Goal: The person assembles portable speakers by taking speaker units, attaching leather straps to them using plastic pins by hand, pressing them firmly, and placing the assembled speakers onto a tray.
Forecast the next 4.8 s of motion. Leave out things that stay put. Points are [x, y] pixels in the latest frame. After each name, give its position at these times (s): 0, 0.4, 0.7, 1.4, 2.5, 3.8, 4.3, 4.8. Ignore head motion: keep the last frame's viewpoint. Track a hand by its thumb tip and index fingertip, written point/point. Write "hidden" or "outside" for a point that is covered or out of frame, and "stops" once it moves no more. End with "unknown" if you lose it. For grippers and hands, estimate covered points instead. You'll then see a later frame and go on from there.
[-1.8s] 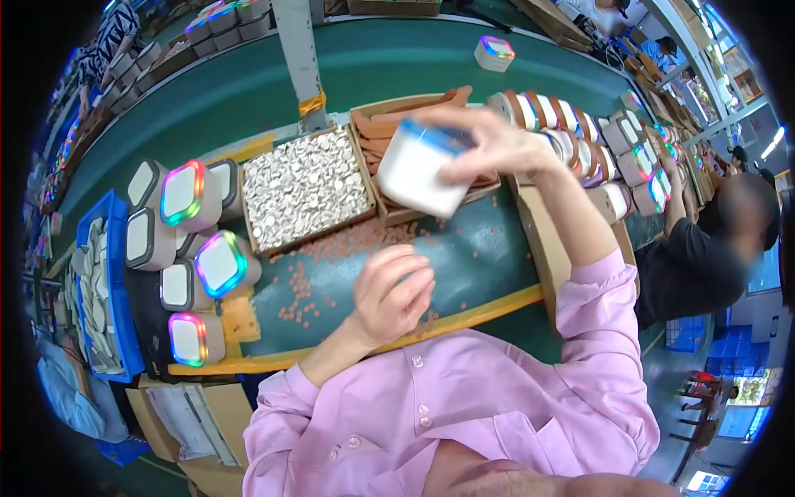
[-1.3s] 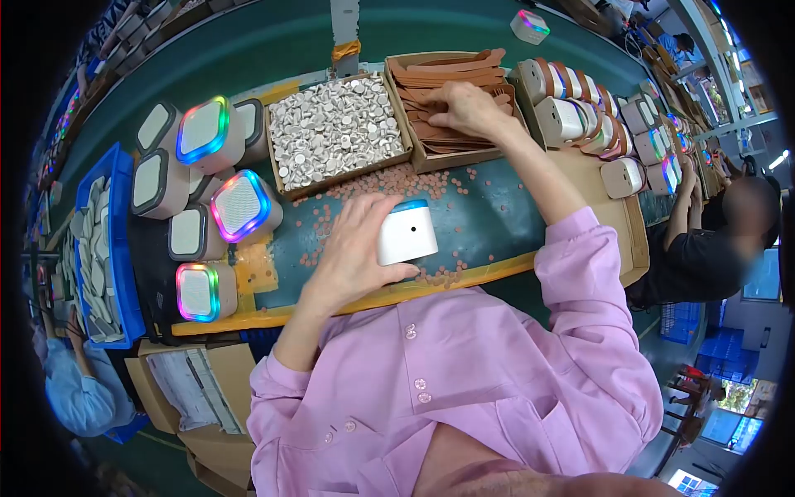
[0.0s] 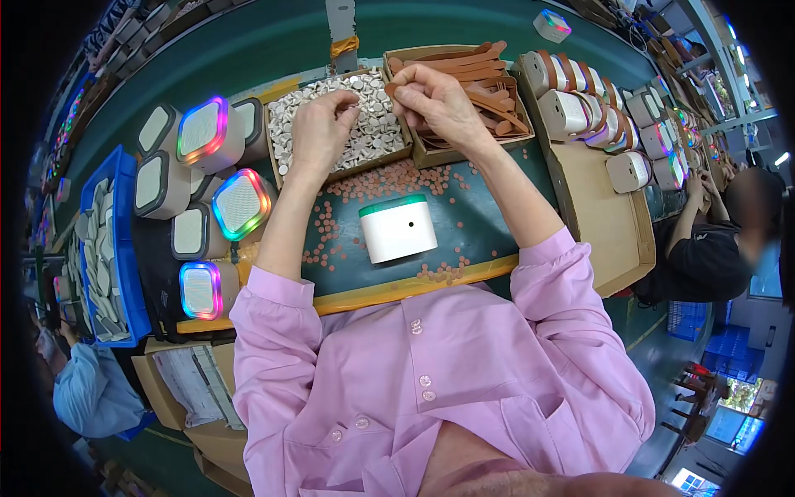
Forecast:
white speaker with LED ring: [397, 229] [397, 229] [397, 229] [397, 229] [442, 233] [436, 259] [429, 256] [417, 232]
brown leather strap: [400, 99] [392, 111] [390, 145] hidden hidden hidden hidden hidden
white plastic pin: [352, 106] [374, 119] hidden hidden hidden hidden hidden hidden
left hand: [354, 108]/[351, 101] [375, 117]/[377, 127] [388, 149]/[398, 147] [389, 194]/[390, 186] [447, 251]/[442, 201] [443, 262]/[434, 204] [435, 258]/[417, 201] [390, 277]/[373, 210]
right hand: [396, 88]/[390, 92] [398, 112]/[395, 106] [397, 145]/[385, 135] [396, 186]/[411, 188] [449, 229]/[482, 225] [427, 294]/[394, 234] [414, 288]/[385, 234] [363, 133]/[361, 122]

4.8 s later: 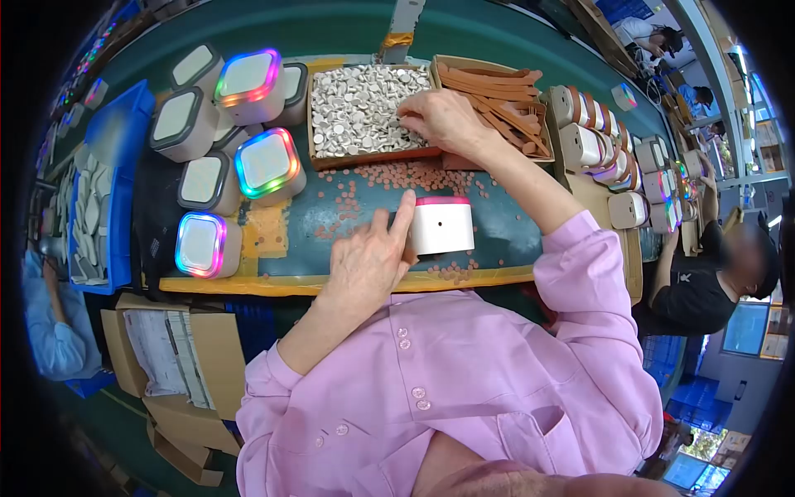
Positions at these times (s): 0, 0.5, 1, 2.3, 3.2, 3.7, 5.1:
white speaker with LED ring: [441, 225] [447, 229] [447, 232] [447, 232] [467, 227] [483, 225] [439, 244]
brown leather strap: hidden hidden hidden hidden [450, 265] [467, 260] hidden
white plastic pin: hidden [402, 108] [451, 208] hidden [473, 260] [492, 252] hidden
left hand: [408, 265]/[409, 193] [445, 260]/[446, 226] [440, 208]/[444, 198] [446, 230]/[452, 222] [462, 254]/[472, 220] [482, 249]/[497, 212] [449, 259]/[435, 193]
right hand: [405, 123]/[404, 113] [407, 113]/[410, 108] [453, 218]/[462, 207] [455, 232]/[465, 223] [477, 267]/[481, 259] [496, 253]/[502, 246] [434, 280]/[404, 225]

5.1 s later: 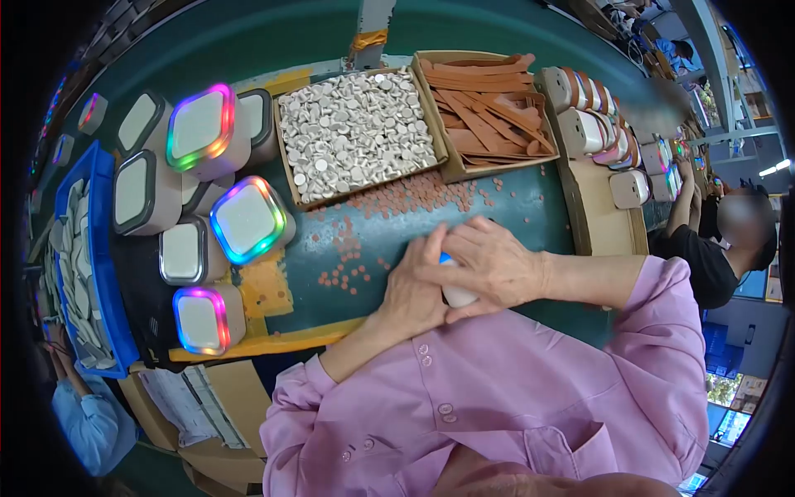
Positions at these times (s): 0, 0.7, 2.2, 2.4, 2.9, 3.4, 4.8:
white speaker with LED ring: [456, 280] [459, 279] [618, 187] stops
white speaker with LED ring: [251, 220] [251, 220] [251, 220] [259, 215] [261, 212] [270, 235] [458, 246]
left hand: [466, 288]/[443, 223] [477, 285]/[455, 220] [289, 229]/[249, 196] [289, 239]/[249, 205] [291, 236]/[247, 187] [290, 241]/[252, 202] [393, 128]/[391, 132]
right hand: [456, 318]/[418, 272] [461, 315]/[442, 267] [616, 179]/[639, 168] [624, 171]/[634, 155] [492, 125]/[494, 100] [459, 130]/[455, 121] [478, 113]/[474, 99]

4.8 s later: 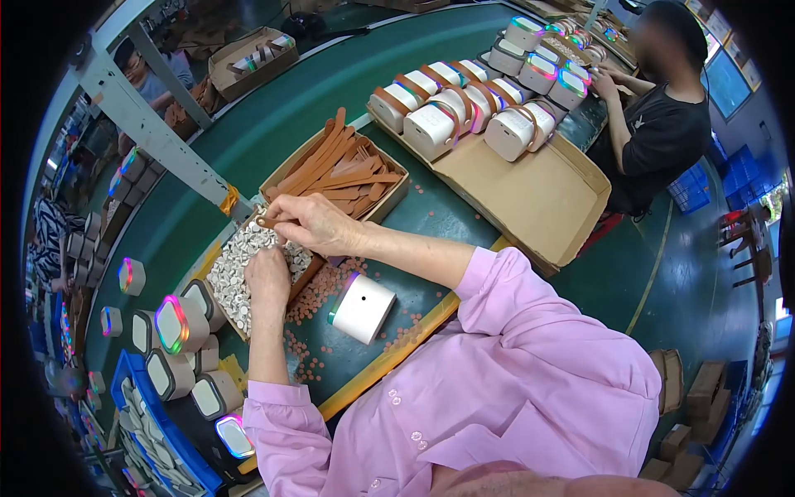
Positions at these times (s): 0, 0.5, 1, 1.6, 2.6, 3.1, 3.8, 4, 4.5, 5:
white speaker with LED ring: [363, 308] [363, 308] [363, 308] [363, 308] [376, 295] [397, 285] [388, 282] [371, 292] [367, 319] [388, 319]
brown leather strap: [268, 224] [263, 244] [275, 252] hidden hidden hidden hidden hidden hidden hidden
left hand: [273, 256]/[276, 258] [288, 253]/[285, 252] [277, 272]/[271, 264] [306, 310]/[301, 306] [395, 329]/[346, 289] [412, 312]/[372, 281] [401, 315]/[364, 288] [389, 321]/[348, 296] [390, 345]/[331, 291] [419, 324]/[356, 282]
right hand: [280, 227]/[273, 219] [272, 245]/[267, 239] [285, 246]/[281, 240] [310, 288]/[302, 285] [377, 278]/[399, 274] [392, 292]/[416, 266] [389, 272]/[410, 267] [384, 284]/[380, 275] [379, 327]/[318, 293] [392, 352]/[338, 326]

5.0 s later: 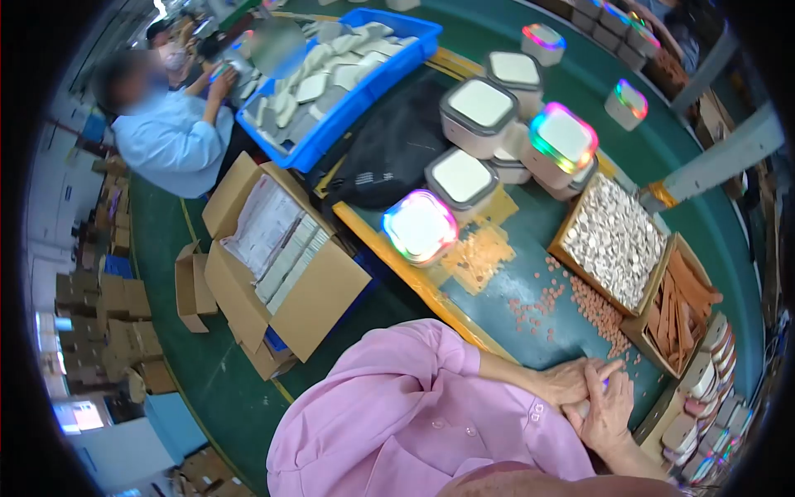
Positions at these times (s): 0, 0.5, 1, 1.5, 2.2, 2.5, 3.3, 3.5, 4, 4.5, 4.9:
white speaker with LED ring: [590, 400] [600, 376] [585, 388] [585, 388] [585, 388] [585, 388] [593, 385] [595, 384] [600, 383] [613, 392] [619, 394]
brown leather strap: hidden hidden hidden hidden hidden hidden hidden hidden [580, 389] [587, 406] [600, 407]
white plastic pin: hidden hidden hidden hidden hidden hidden hidden hidden [587, 406] [591, 413] [602, 412]
left hand: [572, 416]/[616, 361] [576, 388]/[618, 329] [556, 375]/[579, 349] [604, 403]/[610, 389] [626, 354]/[627, 354] [622, 362]/[624, 362] [612, 392]/[633, 377] [594, 404]/[638, 381] [579, 389]/[614, 362] [592, 403]/[617, 392] [601, 403]/[629, 392]
right hand: [565, 412]/[593, 364] [626, 331]/[633, 315] [625, 291]/[632, 286] [646, 261]/[646, 268] [650, 364]/[650, 357] [619, 376]/[621, 375] [621, 379]/[629, 372] [606, 395]/[615, 391] [585, 409]/[595, 409] [589, 417]/[597, 416] [603, 412]/[609, 415]

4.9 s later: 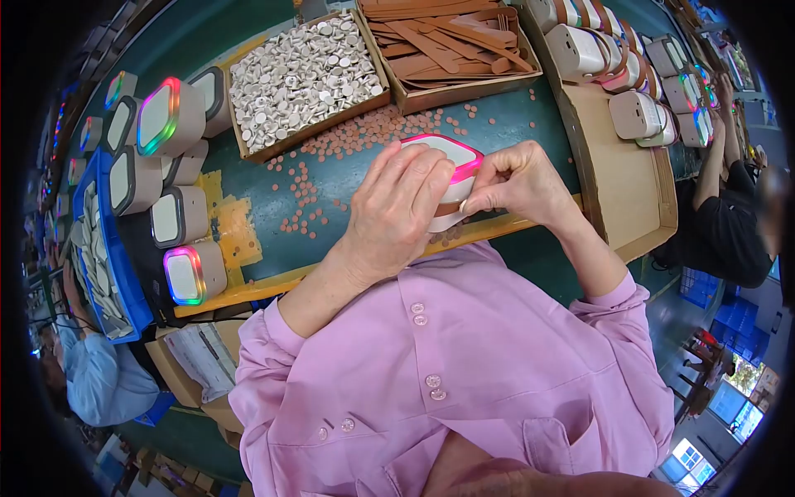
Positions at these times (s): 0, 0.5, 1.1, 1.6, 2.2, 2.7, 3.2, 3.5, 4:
white speaker with LED ring: [441, 178] [442, 179] [422, 211] [416, 200] [441, 195] [421, 180] [577, 135] [612, 108] hidden
brown leather strap: [447, 209] [416, 184] hidden hidden [467, 169] [464, 136] hidden hidden hidden
white plastic pin: [465, 207] [436, 174] hidden hidden hidden hidden hidden hidden hidden
left hand: [445, 204]/[447, 163] [442, 207]/[419, 145] [443, 237]/[413, 145] [434, 213]/[409, 144] [432, 227]/[405, 147] [416, 193]/[393, 133] [495, 202]/[467, 122] [461, 180]/[458, 141] [425, 155]/[423, 128]
right hand: [463, 207]/[480, 199] [479, 167]/[477, 161] [418, 248]/[381, 184] [409, 236]/[379, 184] [512, 157]/[463, 124] [489, 103]/[457, 95] [599, 138]/[612, 85] [617, 105]/[640, 80] outside

